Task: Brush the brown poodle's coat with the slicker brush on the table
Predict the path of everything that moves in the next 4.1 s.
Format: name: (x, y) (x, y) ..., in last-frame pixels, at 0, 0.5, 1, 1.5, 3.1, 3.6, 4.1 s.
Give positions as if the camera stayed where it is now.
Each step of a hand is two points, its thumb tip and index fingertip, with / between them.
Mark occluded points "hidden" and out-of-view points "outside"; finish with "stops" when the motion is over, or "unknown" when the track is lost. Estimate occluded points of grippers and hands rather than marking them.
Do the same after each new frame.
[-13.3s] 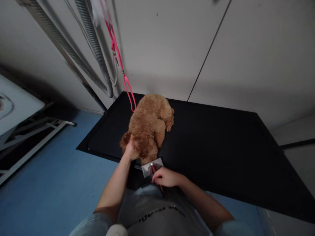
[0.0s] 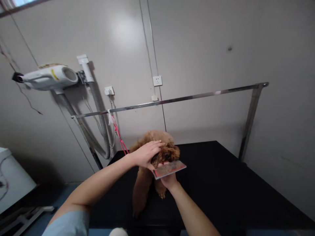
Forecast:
slicker brush with red handle: (169, 171) (164, 158) (153, 154) (154, 135) (157, 144) (166, 173) (165, 195)
brown poodle: (152, 163) (154, 158) (155, 148) (150, 125) (149, 129) (147, 161) (150, 177)
left hand: (155, 171)/(161, 154) (163, 139)/(161, 145) (156, 119)/(152, 126) (150, 113)/(148, 122) (145, 117)/(148, 125) (143, 166)/(146, 175) (150, 211)/(154, 188)
right hand: (157, 167)/(157, 169) (156, 165)/(156, 169) (154, 150)/(153, 156) (151, 138)/(150, 143) (154, 146)/(154, 153) (159, 172)/(158, 173) (156, 194)/(157, 188)

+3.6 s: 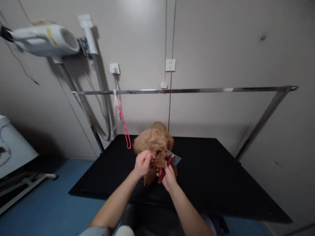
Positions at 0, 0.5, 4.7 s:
slicker brush with red handle: (169, 162) (170, 182) (155, 148)
brown poodle: (154, 149) (156, 164) (155, 143)
left hand: (150, 153)/(152, 161) (154, 194)/(159, 175) (141, 108)/(143, 114)
right hand: (163, 161)/(160, 160) (162, 180)/(161, 175) (155, 148)/(155, 151)

